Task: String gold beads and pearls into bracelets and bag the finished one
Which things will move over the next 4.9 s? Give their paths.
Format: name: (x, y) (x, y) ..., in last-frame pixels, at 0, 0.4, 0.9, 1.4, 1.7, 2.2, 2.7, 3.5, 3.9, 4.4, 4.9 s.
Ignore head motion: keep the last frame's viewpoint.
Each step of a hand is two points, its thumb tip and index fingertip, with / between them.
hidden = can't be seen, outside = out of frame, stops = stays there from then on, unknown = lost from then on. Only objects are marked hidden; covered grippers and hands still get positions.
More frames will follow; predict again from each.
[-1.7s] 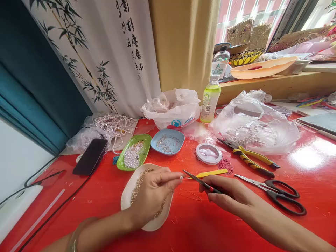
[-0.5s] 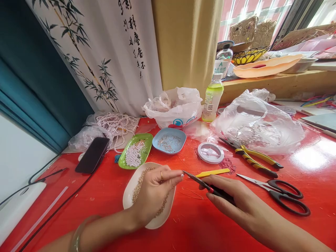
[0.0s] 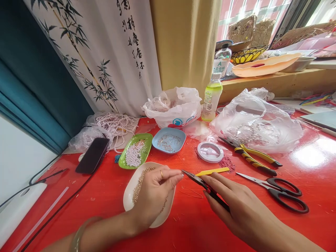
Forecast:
pearl and gold bead bracelet: (182, 174) (182, 176) (182, 177) (182, 177) (159, 206) (161, 207) (160, 207) (158, 205) (179, 173) (179, 182) (176, 183)
left hand: (182, 175)/(185, 176) (179, 180)/(186, 176) (174, 182)/(181, 175) (181, 177)/(185, 183) (178, 169)/(180, 167) (180, 170)/(181, 169) (181, 171)/(182, 173) (177, 172)/(182, 172) (178, 169)/(185, 169) (176, 172)/(177, 174) (182, 175)/(178, 171)
right hand: (209, 191)/(197, 182) (208, 195)/(195, 188) (209, 198)/(197, 187) (209, 192)/(201, 180) (210, 189)/(200, 186) (209, 188)/(199, 203) (207, 188)/(200, 202) (209, 199)/(202, 192) (210, 196)/(202, 197) (212, 195)/(204, 193) (211, 194)/(203, 192)

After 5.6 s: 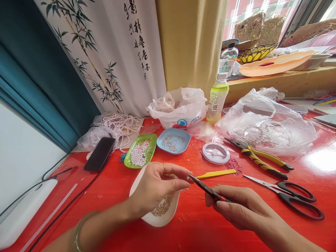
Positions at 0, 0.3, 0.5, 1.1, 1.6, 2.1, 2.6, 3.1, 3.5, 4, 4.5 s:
pearl and gold bead bracelet: (183, 185) (185, 185) (186, 185) (187, 187) (187, 185) (187, 183) (185, 184) (181, 185) (181, 184) (182, 176) (183, 174)
left hand: (192, 185)/(191, 176) (188, 180)/(190, 177) (187, 180)/(189, 177) (181, 181)/(191, 178) (184, 180)/(185, 182) (187, 183)/(183, 181) (191, 179)/(192, 176) (187, 177)/(186, 174) (184, 176)/(186, 173) (182, 178)/(188, 175) (182, 179)/(187, 176)
right hand: (216, 196)/(208, 195) (216, 199)/(206, 198) (216, 197)/(207, 198) (214, 198)/(207, 203) (216, 199)/(208, 195) (215, 201)/(204, 203) (216, 200)/(201, 191) (216, 201)/(199, 190) (215, 201)/(200, 192) (218, 200)/(204, 189) (217, 198)/(204, 192)

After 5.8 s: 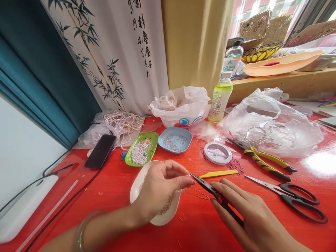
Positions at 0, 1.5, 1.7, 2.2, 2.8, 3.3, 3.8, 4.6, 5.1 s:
black-handled needle-nose pliers: (216, 193) (214, 188) (214, 189) (214, 189) (216, 190) (214, 194) (213, 194) (214, 193) (225, 177)
pearl and gold bead bracelet: (183, 185) (171, 184) (170, 188) (170, 188) (186, 182) (188, 182) (187, 183) (186, 184) (185, 185)
left hand: (194, 179)/(188, 175) (187, 178)/(194, 170) (186, 179)/(194, 170) (186, 178)/(194, 170) (192, 177)/(192, 172) (193, 180)/(192, 174) (194, 178)/(192, 173) (192, 179)/(192, 175) (191, 177)/(187, 173)
right hand: (219, 198)/(206, 191) (218, 197)/(205, 185) (219, 197)/(206, 186) (218, 198)/(206, 188) (220, 196)/(212, 194) (218, 199)/(212, 200) (212, 199)/(212, 208) (217, 200)/(211, 199) (222, 184)/(214, 173)

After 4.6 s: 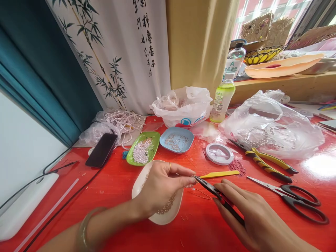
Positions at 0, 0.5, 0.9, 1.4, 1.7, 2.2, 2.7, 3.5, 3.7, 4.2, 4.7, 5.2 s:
black-handled needle-nose pliers: (217, 193) (229, 178) (210, 184) (216, 187) stops
pearl and gold bead bracelet: (190, 184) (188, 185) (194, 186) (216, 219) (233, 200) (235, 138) (228, 145) (209, 163) (212, 161) (209, 158) (208, 171) (202, 177)
small clear plastic pouch: hidden hidden hidden hidden hidden (211, 131) (204, 130) (187, 157) (188, 159) (180, 147) (187, 163) (183, 166)
left hand: (196, 179)/(196, 175) (195, 176)/(191, 173) (200, 184)/(195, 182) (198, 188)/(197, 186) (206, 200)/(205, 199) (204, 199)/(206, 200) (203, 199)/(206, 200) (184, 161)/(180, 162) (186, 166)/(181, 165) (193, 176)/(194, 181) (199, 191)/(201, 198) (201, 196)/(201, 190)
right hand: (220, 200)/(214, 199) (225, 185)/(217, 173) (216, 194)/(209, 180) (212, 199)/(212, 211) (223, 174)/(214, 184) (230, 128)/(222, 129) (206, 134)/(208, 132) (197, 142)/(194, 166) (194, 151)/(198, 159) (198, 144)/(199, 155) (198, 159)/(190, 163) (198, 164)/(183, 162)

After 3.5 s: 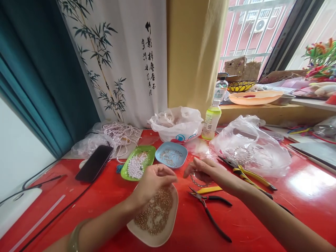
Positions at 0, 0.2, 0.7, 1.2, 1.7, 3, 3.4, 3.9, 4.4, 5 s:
pearl and gold bead bracelet: (200, 179) (203, 177) (200, 174) (199, 187) (194, 192) (190, 199) (192, 199) (189, 207) (185, 207) (186, 208)
small clear plastic pouch: (181, 173) (182, 175) (176, 163) (182, 178) (177, 182) (182, 186) (184, 185) (186, 201) (186, 202) (186, 208)
left hand: (179, 177)/(174, 177) (180, 182)/(175, 180) (186, 192)/(187, 197) (192, 207)/(194, 214) (194, 212)/(194, 206) (191, 201)/(190, 179) (185, 187)/(189, 183) (188, 196)/(194, 197) (189, 192)/(194, 195) (190, 200)/(197, 199)
right hand: (190, 159)/(187, 182) (188, 168)/(191, 176) (191, 161)/(191, 172) (191, 175)/(184, 178) (191, 180)/(178, 178) (191, 188)/(178, 183) (190, 181)/(181, 175) (186, 186)/(186, 190) (191, 179)/(188, 187) (200, 107)/(199, 108)

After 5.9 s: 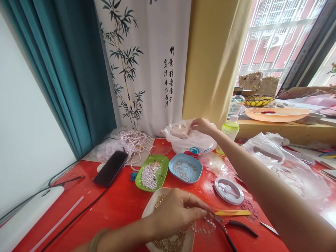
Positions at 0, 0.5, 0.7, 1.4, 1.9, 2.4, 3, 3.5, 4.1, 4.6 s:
pearl and gold bead bracelet: (203, 225) (203, 227) (202, 228) (203, 230) (202, 225) (203, 223) (200, 216) (212, 228) (221, 239) (219, 237)
small clear plastic pouch: (203, 225) (203, 227) (202, 228) (203, 229) (202, 225) (203, 223) (199, 214) (211, 223) (218, 230) (219, 237)
left hand: (207, 215)/(216, 211) (208, 217)/(217, 213) (209, 218)/(217, 217) (209, 219)/(217, 215) (207, 214)/(215, 213) (206, 213)/(213, 210) (199, 198)/(202, 196) (205, 202)/(207, 199) (210, 215)/(208, 211) (205, 211)/(204, 210)
right hand: (192, 129)/(191, 127) (198, 132)/(197, 128) (197, 129)/(201, 127) unknown

